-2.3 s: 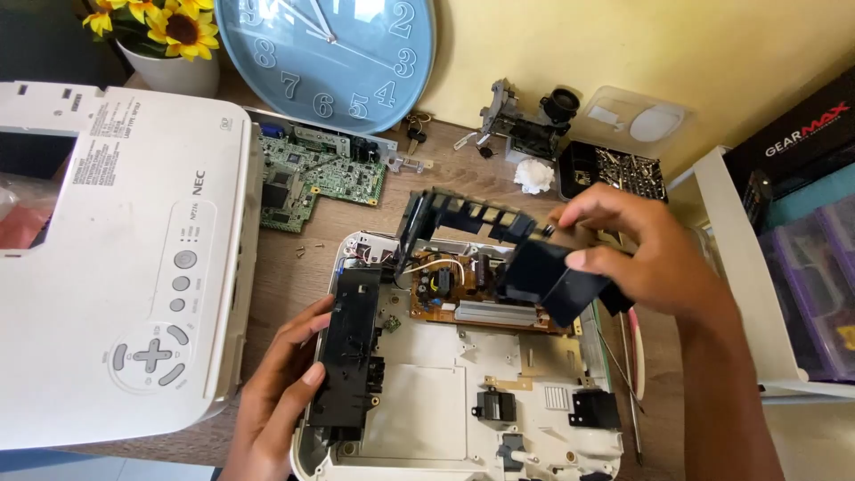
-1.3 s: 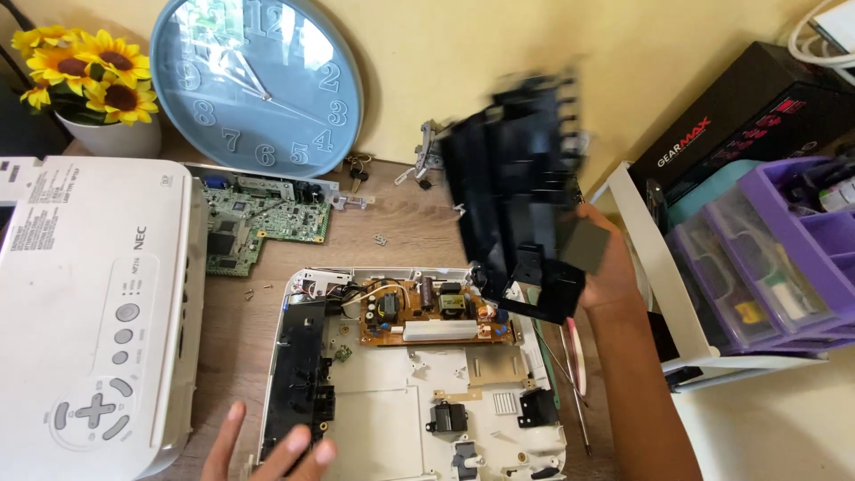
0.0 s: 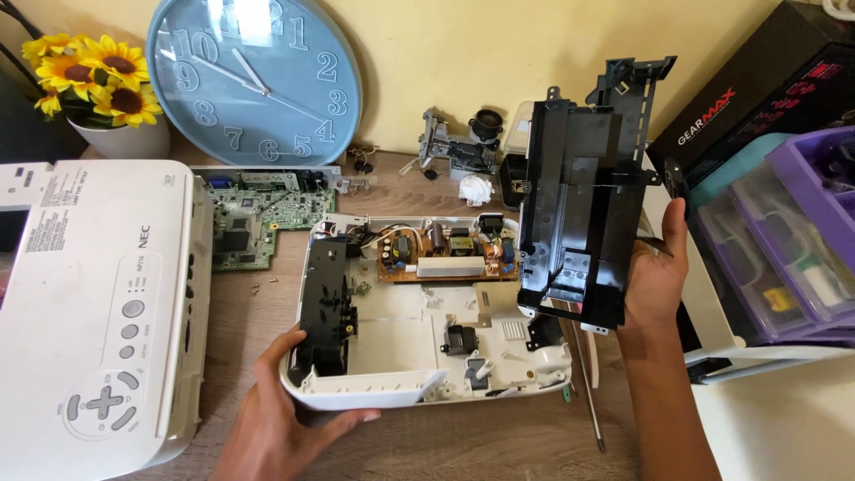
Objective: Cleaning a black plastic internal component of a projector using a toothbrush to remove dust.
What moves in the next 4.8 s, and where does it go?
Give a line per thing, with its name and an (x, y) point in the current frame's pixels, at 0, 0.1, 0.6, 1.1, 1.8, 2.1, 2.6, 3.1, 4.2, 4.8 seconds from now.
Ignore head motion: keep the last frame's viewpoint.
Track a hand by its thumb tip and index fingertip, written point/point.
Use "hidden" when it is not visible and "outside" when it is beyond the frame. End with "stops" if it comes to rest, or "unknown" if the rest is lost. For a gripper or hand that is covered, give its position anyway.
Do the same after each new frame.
black plastic projector housing: (585, 200) (589, 199) (580, 210) (558, 219) (557, 223) (557, 224) (568, 220) (553, 225) (644, 196) (629, 197)
white projector base with power board: (427, 314) (432, 310) (433, 310) (433, 310) (433, 310) (433, 310) (433, 310) (429, 309) (479, 295) (479, 286)
left hand: (369, 422)/(296, 334) (369, 415)/(302, 328) (247, 298)/(297, 281) (292, 238)/(312, 284) (300, 246)/(296, 253) (300, 243)/(299, 264) (305, 291)/(303, 260) (349, 374)/(310, 306) (422, 382)/(380, 282) (405, 369)/(365, 273)
right hand: (676, 201)/(607, 194) (682, 202)/(611, 196) (668, 204)/(604, 197) (645, 211)/(598, 199) (642, 214)/(608, 198) (645, 215)/(606, 197) (636, 224)/(626, 198) (629, 206)/(579, 210) (714, 206)/(672, 188) (701, 209)/(656, 212)

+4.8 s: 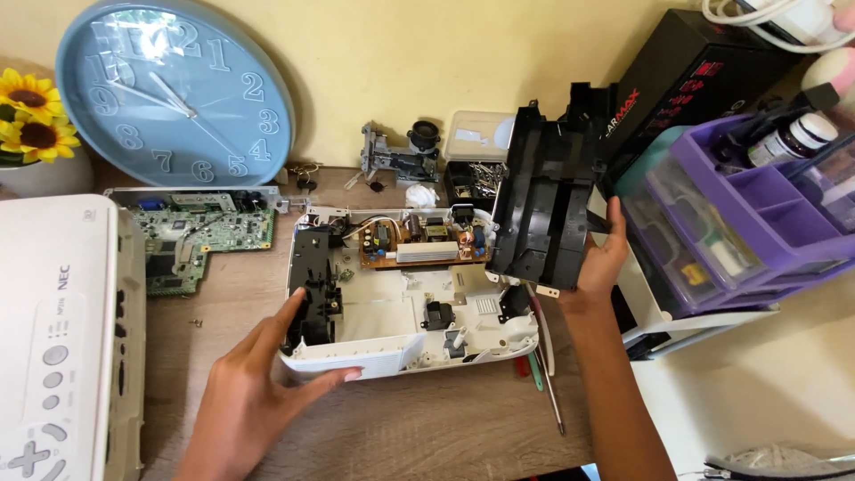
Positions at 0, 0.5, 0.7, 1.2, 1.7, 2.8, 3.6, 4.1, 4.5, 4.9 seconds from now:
black plastic projector housing: (550, 194) (540, 190) (542, 190) (438, 347) (336, 429) (347, 228) (310, 220) (317, 226) (325, 218) (336, 224)
pink and white toothbrush: (542, 329) (542, 329) (542, 329) (542, 329) (542, 329) (579, 257) (410, 264) (393, 289) (405, 284) (381, 281)
white projector base with power board: (412, 291) (397, 286) (397, 285) (369, 288) stops
left hand: (347, 381)/(299, 291) (332, 375)/(286, 288) (333, 373)/(285, 285) outside/(269, 399) (309, 457)/(293, 407) (295, 222)/(323, 221) (307, 257)/(303, 240) (327, 277)/(326, 279) (327, 256)/(331, 240) (348, 272)/(348, 261)
right hand: (611, 200)/(576, 206) (600, 199)/(554, 197) (600, 199)/(554, 193) (548, 310)/(524, 314) (476, 331)/(441, 362) (584, 273)/(581, 271) (426, 291)/(413, 272) (408, 313)/(392, 300) (420, 309)/(407, 304) (402, 309)/(386, 283)

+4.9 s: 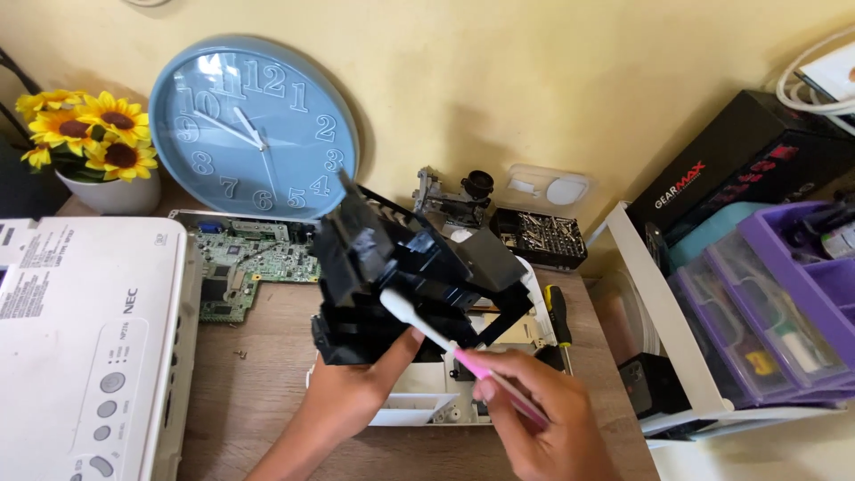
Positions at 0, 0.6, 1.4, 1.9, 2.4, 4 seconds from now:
black plastic projector housing: (407, 281) (411, 279) (413, 282) (431, 290) (419, 280) (423, 289)
pink and white toothbrush: (465, 358) (484, 361) (445, 361) (489, 385) (500, 363) (459, 341)
left hand: (417, 333)/(413, 318) (388, 319)/(400, 342) (399, 310)/(396, 340) (408, 322)/(412, 302) (403, 317)/(398, 336) (418, 323)/(400, 357)
right hand: (478, 387)/(460, 353) (497, 390)/(480, 359) (467, 400)/(444, 366) (507, 422)/(493, 401) (517, 395)/(498, 372) (457, 373)/(453, 323)

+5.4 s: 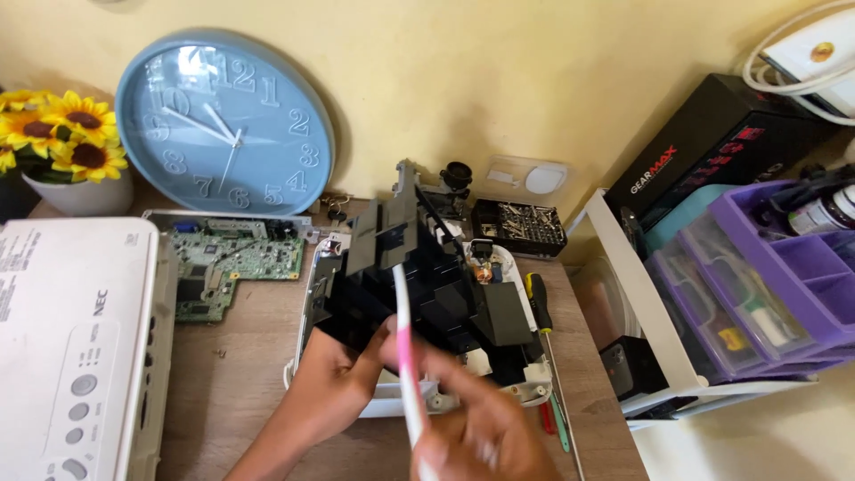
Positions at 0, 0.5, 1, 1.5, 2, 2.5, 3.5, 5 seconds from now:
pink and white toothbrush: (406, 361) (399, 360) (395, 360) (417, 335) (436, 323) (423, 326) (413, 331) (412, 324)
left hand: (393, 319)/(389, 344) (396, 320)/(378, 356) (392, 316)/(383, 341) (394, 317)/(405, 314) (398, 322)/(410, 320) (385, 315)/(384, 328) (399, 329)/(373, 367) (398, 327)/(369, 364)
right hand: (406, 449)/(386, 356) (404, 422)/(375, 393) (393, 428)/(370, 404) (412, 390)/(378, 350) (442, 384)/(393, 352) (423, 376)/(385, 361) (419, 405)/(381, 395) (408, 378)/(384, 386)

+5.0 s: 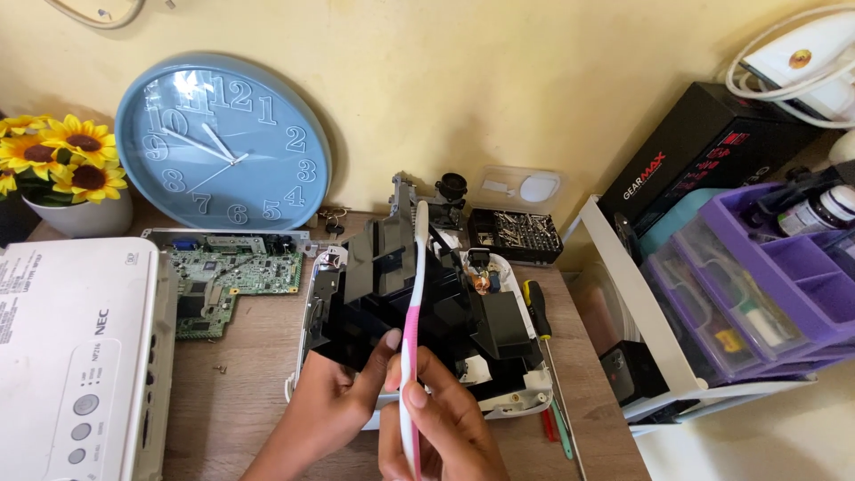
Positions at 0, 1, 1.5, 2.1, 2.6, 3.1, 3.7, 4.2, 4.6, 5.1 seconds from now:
black plastic projector housing: (414, 297) (370, 281) (367, 305) (375, 309) (376, 301) (376, 301) (378, 301) (381, 302) (337, 251) (313, 234)
pink and white toothbrush: (412, 331) (609, 294) (639, 304) (550, 309) (563, 287) (583, 290) (593, 295) (612, 317) (629, 354) (540, 269)
left hand: (398, 336)/(370, 373) (322, 288)/(325, 297) (311, 280)/(315, 257) (324, 285)/(333, 263) (327, 288)/(329, 271) (326, 287)/(329, 267) (331, 289)/(339, 279) (335, 293)/(331, 338) (326, 267)/(302, 232) (329, 254)/(330, 228)
right hand: (409, 385)/(386, 394) (618, 328)/(605, 284) (704, 288)/(675, 298) (591, 304)/(559, 296) (605, 286)/(575, 284) (627, 274)/(591, 282) (637, 271)/(601, 289) (650, 299)/(621, 316) (674, 371)/(647, 356) (565, 286)/(551, 267)

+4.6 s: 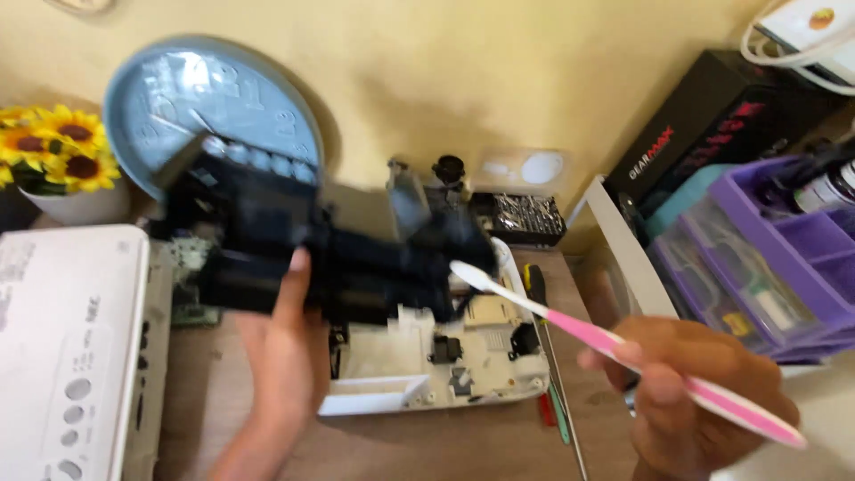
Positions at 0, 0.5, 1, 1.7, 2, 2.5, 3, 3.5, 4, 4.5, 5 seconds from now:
black plastic projector housing: (314, 240) (291, 223) (296, 249) (305, 269) (303, 269) (300, 266) (309, 265) (310, 262) (317, 262) (320, 255) (325, 255)
pink and white toothbrush: (608, 345) (522, 256) (509, 256) (493, 258) (491, 261) (499, 261) (499, 261) (495, 265) (493, 268) (496, 272) (504, 274)
left hand: (299, 257)/(280, 221) (308, 244)/(310, 217) (324, 266)/(306, 228) (334, 279)/(326, 252) (331, 278)/(324, 249) (335, 281)/(318, 250) (337, 280)/(343, 257) (339, 281)/(339, 257) (340, 280)/(335, 261) (342, 280)/(327, 247) (341, 281)/(341, 264)
right hand: (654, 364)/(628, 347) (548, 273)/(534, 253) (529, 276)/(516, 259) (511, 277)/(497, 261) (515, 275)/(500, 259) (520, 276)/(511, 258) (513, 278)/(506, 257) (509, 283)/(500, 266) (507, 279)/(496, 265) (518, 274)/(502, 267) (529, 274)/(511, 269)

